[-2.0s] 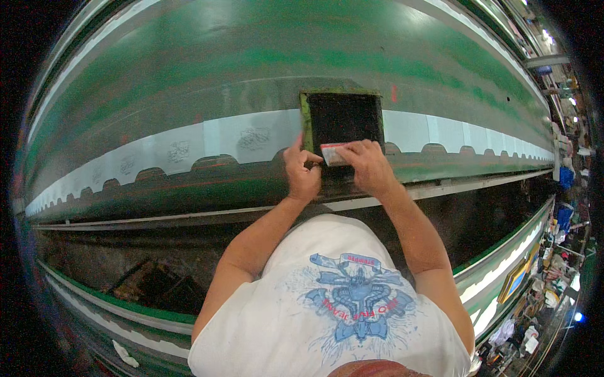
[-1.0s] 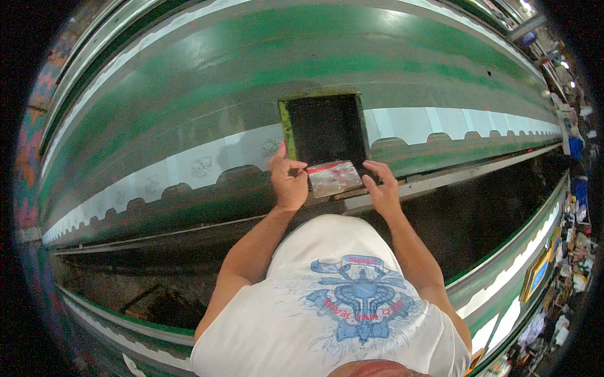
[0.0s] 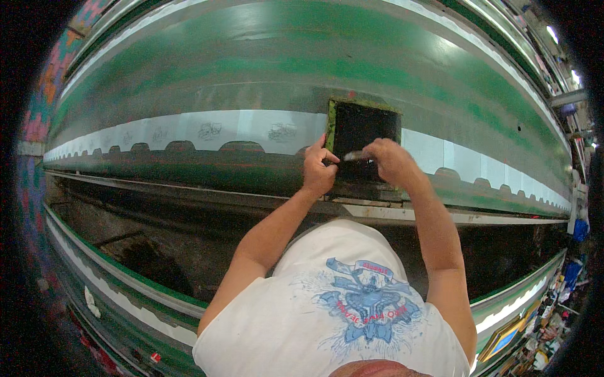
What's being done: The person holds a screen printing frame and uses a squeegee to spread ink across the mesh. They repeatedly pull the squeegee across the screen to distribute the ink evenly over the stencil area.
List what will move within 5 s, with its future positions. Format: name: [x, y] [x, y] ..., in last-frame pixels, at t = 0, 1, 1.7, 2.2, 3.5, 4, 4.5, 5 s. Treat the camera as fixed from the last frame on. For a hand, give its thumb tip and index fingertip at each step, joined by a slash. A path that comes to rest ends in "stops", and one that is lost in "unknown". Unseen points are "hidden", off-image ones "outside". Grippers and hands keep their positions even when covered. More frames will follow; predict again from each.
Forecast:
green-edged screen printing frame: [362, 144] [363, 148] [418, 155] [420, 158] [420, 161] [446, 161] [461, 167] [462, 166]
small squeegee with red stripe: [361, 156] [359, 181] [415, 188] [422, 188] [421, 191] [443, 195] [467, 197] [467, 180]
left hand: [331, 166]/[333, 163] [334, 168]/[335, 166] [385, 171]/[389, 171] [392, 176]/[395, 174] [394, 179]/[400, 169] [419, 179]/[427, 174] [439, 183]/[445, 179] [440, 185]/[444, 181]
right hand: [381, 160]/[367, 151] [366, 198]/[360, 178] [436, 198]/[441, 186] [425, 198]/[422, 185] [425, 207]/[423, 192] [460, 204]/[463, 194] [469, 212]/[474, 200] [477, 183]/[472, 178]

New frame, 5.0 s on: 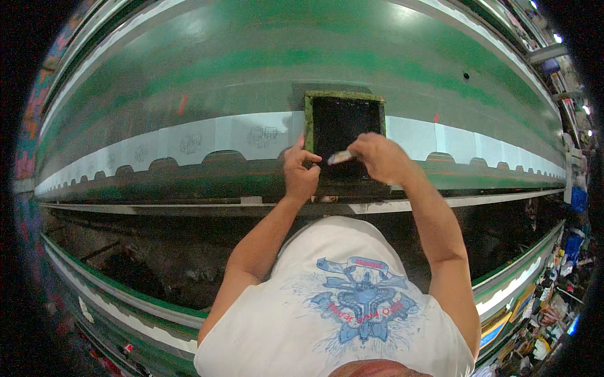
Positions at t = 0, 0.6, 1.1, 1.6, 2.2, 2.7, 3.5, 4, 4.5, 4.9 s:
green-edged screen printing frame: [345, 138] [345, 139] [343, 140] [373, 137] [410, 145] [409, 143] [410, 143] [415, 143] [457, 149] [452, 148]
small squeegee with red stripe: [344, 156] [341, 139] [342, 179] [374, 180] [415, 179] [413, 137] [413, 176] [415, 180] [455, 179] [462, 178]
left hand: [313, 167]/[316, 162] [314, 168]/[317, 167] [313, 166]/[315, 164] [339, 163]/[344, 162] [382, 165]/[386, 162] [381, 168]/[384, 166] [386, 162]/[385, 151] [387, 165]/[393, 156] [432, 166]/[439, 160] [431, 165]/[435, 160]
right hand: [364, 157]/[354, 150] [360, 150]/[343, 134] [350, 196]/[343, 177] [402, 186]/[404, 174] [420, 193]/[421, 176] [428, 140]/[418, 132] [422, 189]/[414, 174] [439, 184]/[440, 174] [474, 185]/[474, 176] [464, 190]/[466, 178]

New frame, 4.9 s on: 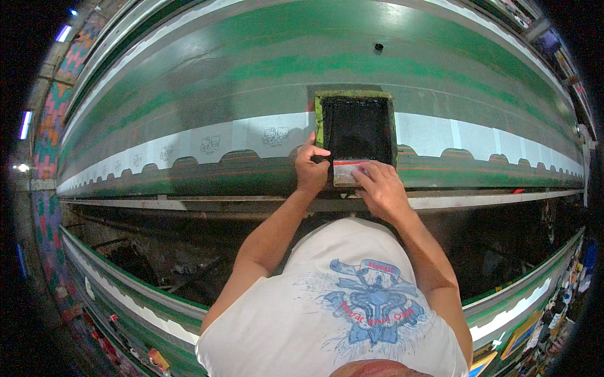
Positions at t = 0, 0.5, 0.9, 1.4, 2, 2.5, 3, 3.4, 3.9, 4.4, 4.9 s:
green-edged screen printing frame: [355, 138] [362, 139] [357, 136] [357, 137] [386, 133] [429, 139] [423, 138] [425, 140] [423, 140] [428, 139] [469, 142]
small squeegee with red stripe: [354, 173] [356, 121] [355, 128] [355, 174] [389, 174] [430, 175] [430, 165] [424, 113] [428, 165] [432, 174] [470, 175]
left hand: [324, 161]/[326, 154] [327, 163]/[330, 158] [328, 167]/[330, 163] [329, 164]/[331, 161] [354, 157]/[358, 156] [396, 161]/[399, 157] [396, 163]/[398, 160] [396, 164]/[399, 162] [398, 166]/[401, 163] [398, 162]/[401, 159] [445, 161]/[451, 159]
right hand: [363, 189]/[356, 172] [376, 122]/[365, 117] [373, 139]/[356, 124] [366, 189]/[354, 171] [417, 180]/[419, 168] [448, 184]/[449, 171] [444, 169]/[435, 160] [439, 120]/[424, 109] [438, 176]/[428, 163] [455, 178]/[458, 165] [487, 183]/[488, 173]

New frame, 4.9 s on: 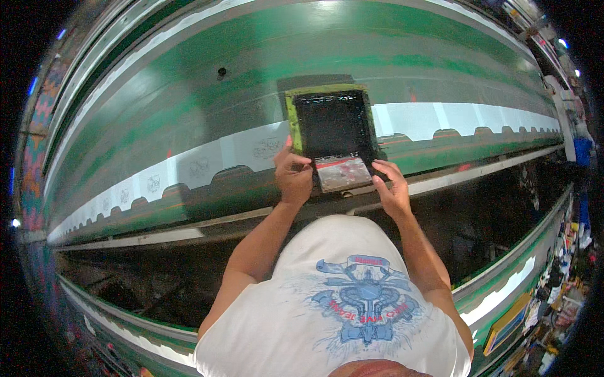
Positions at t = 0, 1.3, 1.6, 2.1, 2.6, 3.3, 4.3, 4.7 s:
green-edged screen printing frame: [332, 135] [350, 132] [352, 132] [349, 137] [389, 127] [412, 127] stops
small squeegee with red stripe: [343, 173] [348, 114] [354, 152] [358, 169] [399, 164] [425, 157] [420, 144] [426, 156]
left hand: [306, 165]/[307, 163] [328, 167]/[330, 165] [329, 168]/[330, 166] [327, 166]/[327, 162] [364, 155]/[367, 153] [390, 153]/[391, 150] [392, 148]/[392, 138] [393, 151]/[394, 137]
right hand: [373, 178]/[373, 164] [367, 117]/[348, 109] [373, 156]/[354, 148] [375, 176]/[373, 158] [424, 167]/[425, 153] [432, 168]/[425, 156] [432, 150]/[420, 141] [435, 167]/[432, 153]

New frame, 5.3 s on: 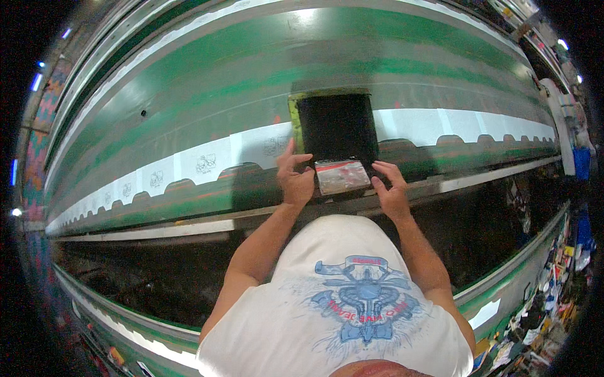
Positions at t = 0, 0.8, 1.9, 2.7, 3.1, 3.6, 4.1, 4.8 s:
green-edged screen printing frame: [335, 140] [354, 139] [356, 140] [389, 130] [418, 131] stops
small squeegee with red stripe: [342, 176] [359, 168] [360, 173] [396, 167] [423, 164] [426, 161] [415, 104] [428, 166]
left hand: [307, 169]/[309, 157] [326, 164]/[327, 157] [329, 168]/[331, 165] [362, 158]/[366, 153] [390, 157]/[393, 152] [395, 156]/[398, 153] [395, 158]/[398, 155] [398, 160]/[399, 145]
right hand: [372, 179]/[375, 165] [377, 168]/[368, 163] [370, 185]/[359, 172] [424, 172]/[424, 160] [444, 174]/[446, 160] [437, 166]/[429, 158] [428, 111]/[415, 102] [437, 175]/[432, 162]

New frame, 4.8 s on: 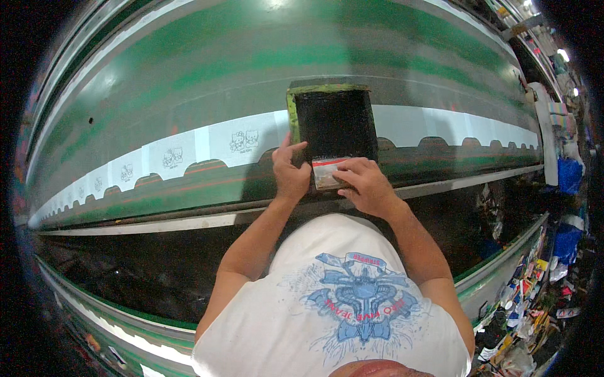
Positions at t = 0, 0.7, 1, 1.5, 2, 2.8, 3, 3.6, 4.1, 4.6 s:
green-edged screen printing frame: [332, 133] [392, 125] [401, 126] [396, 124] [400, 125] [401, 126] [413, 124] [450, 126] stops
small squeegee with red stripe: [334, 172] [396, 162] [406, 160] [405, 157] [398, 100] [411, 160] [418, 161] [456, 157] [452, 146] [443, 104]
left hand: [304, 162]/[304, 145] [360, 152]/[366, 141] [366, 151]/[370, 142] [370, 151]/[373, 145] [373, 152]/[378, 148] [371, 151]/[374, 148] [384, 149]/[390, 148] [423, 147]/[428, 144] [423, 146]/[427, 140] [424, 140]/[427, 133]
right hand: [347, 184]/[338, 169] [422, 167]/[423, 155] [425, 172]/[426, 159] [418, 160]/[410, 153] [414, 107]/[399, 96] [425, 168]/[428, 152] [442, 164]/[443, 153] [465, 166]/[467, 155] [461, 147]/[456, 143] [454, 110]/[445, 99]

